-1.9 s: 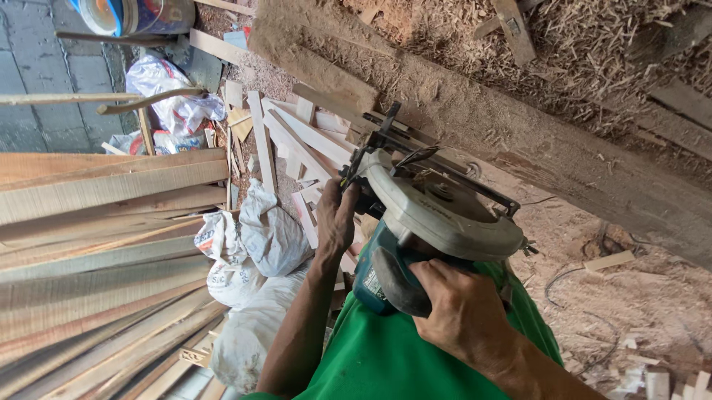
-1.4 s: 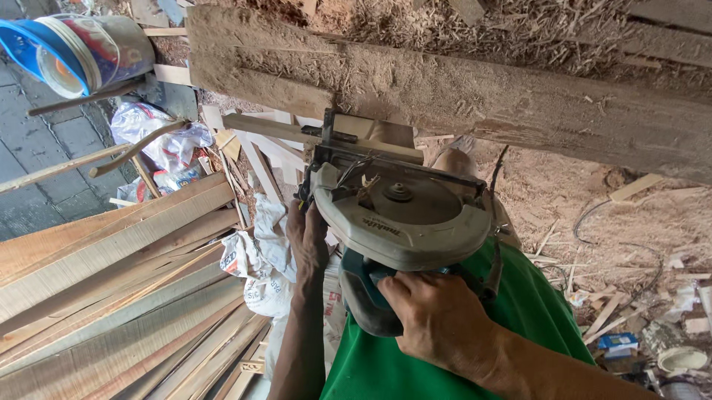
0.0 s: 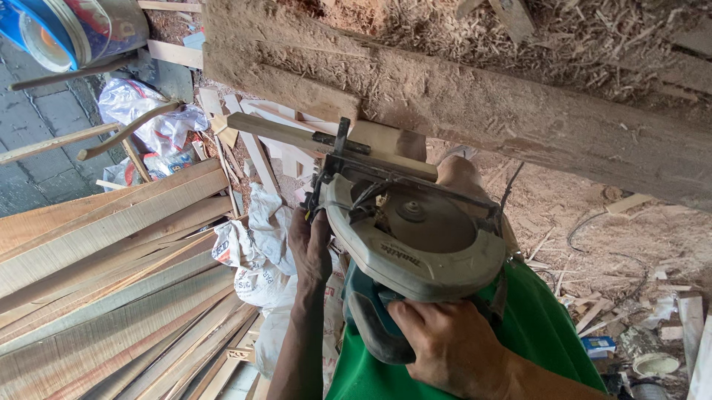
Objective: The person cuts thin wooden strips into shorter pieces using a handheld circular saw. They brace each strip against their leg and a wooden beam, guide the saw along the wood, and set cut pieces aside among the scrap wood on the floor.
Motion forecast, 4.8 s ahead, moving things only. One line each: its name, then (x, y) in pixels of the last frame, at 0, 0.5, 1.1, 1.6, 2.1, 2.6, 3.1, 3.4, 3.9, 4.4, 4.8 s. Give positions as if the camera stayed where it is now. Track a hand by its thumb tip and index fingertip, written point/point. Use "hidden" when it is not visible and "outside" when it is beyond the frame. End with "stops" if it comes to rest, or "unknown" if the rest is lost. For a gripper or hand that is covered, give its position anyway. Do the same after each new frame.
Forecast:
Makita circular saw: (406, 239) (408, 241) (406, 243) (401, 243) (394, 241) (387, 237) (367, 229) (331, 207) (258, 255) (505, 269) (700, 217)
wooden strip with two slots in its end: (376, 139) (376, 139) (376, 139) (376, 139) (376, 139) (376, 139) (376, 139) (376, 139) (376, 139) (376, 139) (395, 140)
left hand: (321, 213)/(325, 213) (319, 212)/(322, 209) (315, 212)/(315, 218) (310, 211)/(311, 220) (304, 210)/(307, 213) (298, 207)/(301, 210) (282, 200)/(288, 200) (256, 193)/(265, 191) (177, 267)/(183, 255) (331, 182)/(364, 161) (357, 131)/(388, 115)
right hand: (411, 346)/(395, 311) (402, 351)/(399, 313) (383, 345)/(391, 306) (373, 344)/(382, 304) (361, 349)/(374, 302) (367, 338)/(366, 300) (358, 333)/(348, 302) (323, 310)/(302, 273) (307, 360)/(272, 331) (494, 347)/(503, 309) (657, 248)/(688, 237)

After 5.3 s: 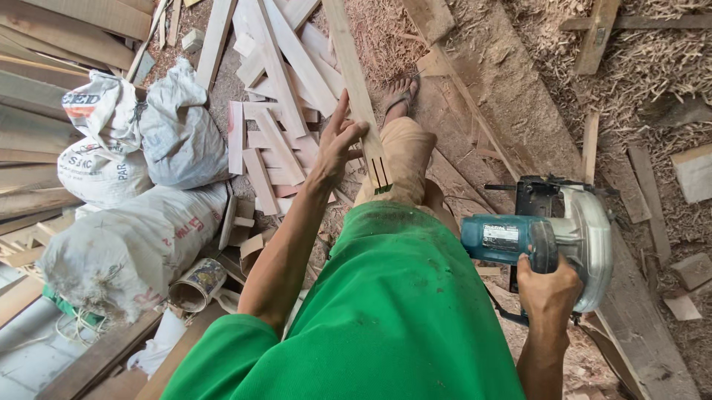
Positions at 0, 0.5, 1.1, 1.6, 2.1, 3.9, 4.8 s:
Makita circular saw: (551, 239) (554, 234) (559, 225) (559, 227) (534, 234) (517, 240) (506, 241)
wooden strip with two slots in its end: (356, 89) (340, 85) (327, 66) (320, 104) (283, 39) stops
pale wooden strip: hidden hidden hidden hidden hidden outside (397, 118)
left hand: (364, 124)/(345, 88) (347, 127)/(326, 90) (340, 137)/(322, 96) (327, 140)/(317, 120) (365, 60)/(333, 17) outside (329, 105)/(314, 109)
right hand: (525, 259)/(535, 252) (527, 249)/(542, 246) (534, 239)/(547, 235) (532, 237)/(549, 239) (500, 245)/(515, 243) (466, 249)/(480, 244) (460, 255)/(475, 251)

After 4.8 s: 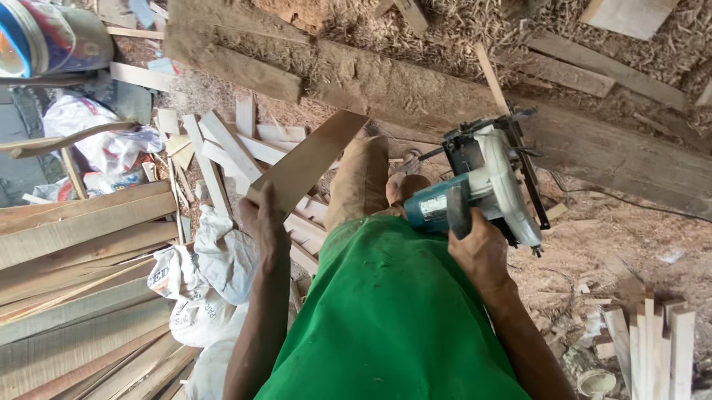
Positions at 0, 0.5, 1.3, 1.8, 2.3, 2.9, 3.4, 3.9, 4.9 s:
Makita circular saw: (484, 187) (482, 189) (482, 185) (487, 184) (376, 175) (373, 179) (362, 180) (353, 187) (347, 191)
pale wooden strip: (306, 164) (306, 163) (307, 118) (312, 114) (302, 99) stops
left hand: (267, 185)/(265, 192) (269, 181)/(261, 183) (296, 94)/(277, 112) (292, 87)/(282, 110) (315, 158)/(305, 153) (309, 160)/(308, 163) (295, 165)/(295, 165) (285, 169)/(287, 173) (276, 172)/(278, 178)
right hand: (452, 225)/(464, 212) (452, 223)/(466, 214) (455, 221)/(467, 208) (473, 224)/(485, 216) (377, 233)/(369, 201) (375, 248)/(369, 215) (363, 254)/(355, 218) (348, 263)/(344, 223) (342, 268)/(333, 229)

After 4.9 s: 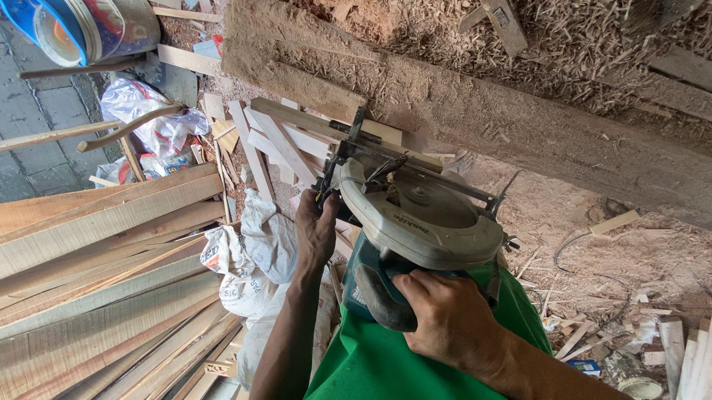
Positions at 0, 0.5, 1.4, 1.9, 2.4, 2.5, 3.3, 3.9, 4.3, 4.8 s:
Makita circular saw: (412, 228) (406, 227) (397, 228) (395, 227) (390, 225) (389, 224) (369, 211) (249, 180) (285, 243) (431, 218)
left hand: (333, 196)/(333, 199) (329, 195)/(328, 198) (320, 194)/(321, 192) (317, 193)/(318, 196) (314, 190)/(314, 195) (313, 190)/(312, 194) (296, 180)/(299, 183) (179, 176)/(181, 179) (230, 239)/(231, 238) (341, 179)/(343, 171)
right hand: (407, 322)/(400, 280) (402, 318)/(392, 280) (391, 320)/(380, 278) (389, 318)/(376, 277) (382, 314)/(371, 275) (381, 313)/(370, 275) (362, 299)/(349, 267) (256, 275)/(246, 237) (304, 328)/(294, 304) (425, 315)/(421, 273)

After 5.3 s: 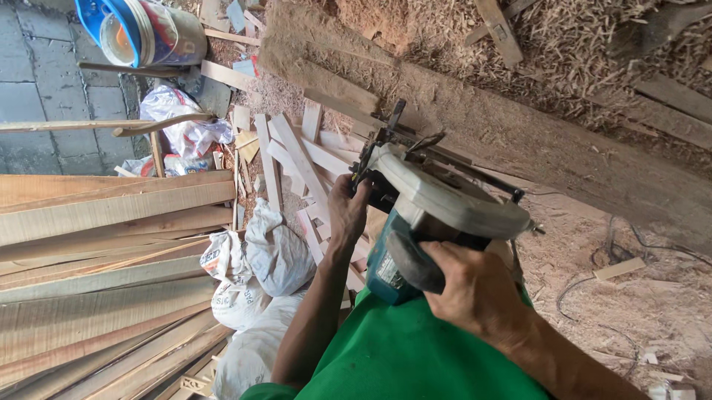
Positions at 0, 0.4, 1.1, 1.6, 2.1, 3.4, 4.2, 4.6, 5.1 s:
Makita circular saw: (432, 206) (420, 215) (378, 216) (363, 205) (322, 180) (590, 282) (563, 273) (555, 273) (537, 249)
pale wooden strip: (384, 134) (384, 134) (384, 134) (384, 134) (384, 134) (398, 181) (382, 175) (392, 134) (385, 139)
left hand: (366, 182)/(365, 181) (350, 185)/(351, 187) (313, 185)/(315, 181) (302, 178)/(305, 179) (266, 161)/(270, 157) (429, 241)/(390, 198) (382, 202)/(395, 188) (397, 145)/(402, 132) (377, 146)/(388, 124)
right hand: (421, 279)/(420, 247) (407, 290)/(404, 252) (369, 282)/(362, 262) (351, 274)/(344, 253) (300, 243)/(300, 228) (574, 312)/(596, 304) (541, 302)/(559, 296) (528, 302)/(546, 292) (502, 289)/(519, 272)

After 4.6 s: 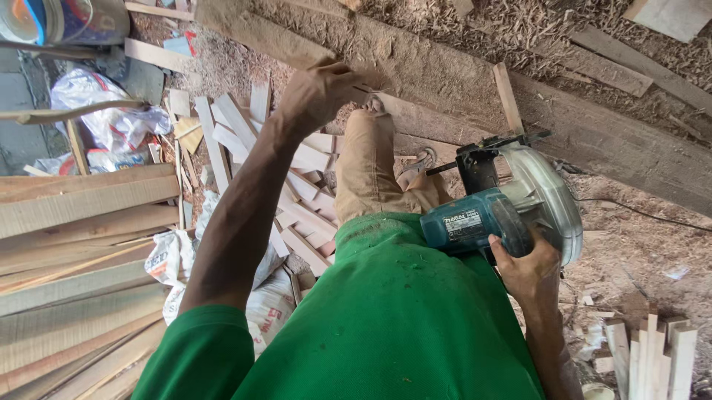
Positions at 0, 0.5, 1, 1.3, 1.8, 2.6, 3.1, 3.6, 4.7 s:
Makita circular saw: (514, 206) (501, 178) (401, 155) (400, 153) (390, 163) (372, 177) (369, 175) (364, 174) (353, 172)
pale wooden strip: (354, 84) (348, 91) (338, 84) stops
left hand: (360, 96)/(364, 82) (340, 97)/(349, 72) (335, 133)/(331, 132) (330, 137)/(328, 140) (313, 143)/(314, 147) (293, 152)/(297, 155) (292, 151)/(294, 155) (286, 150)/(289, 151) (277, 148)/(280, 150)
right hand: (493, 236)/(508, 225) (472, 220)/(486, 204) (398, 224)/(397, 183) (396, 222)/(394, 194) (387, 239)/(382, 197) (372, 248)/(361, 215) (366, 250)/(358, 212) (358, 249)/(350, 213) (348, 243)/(338, 210)

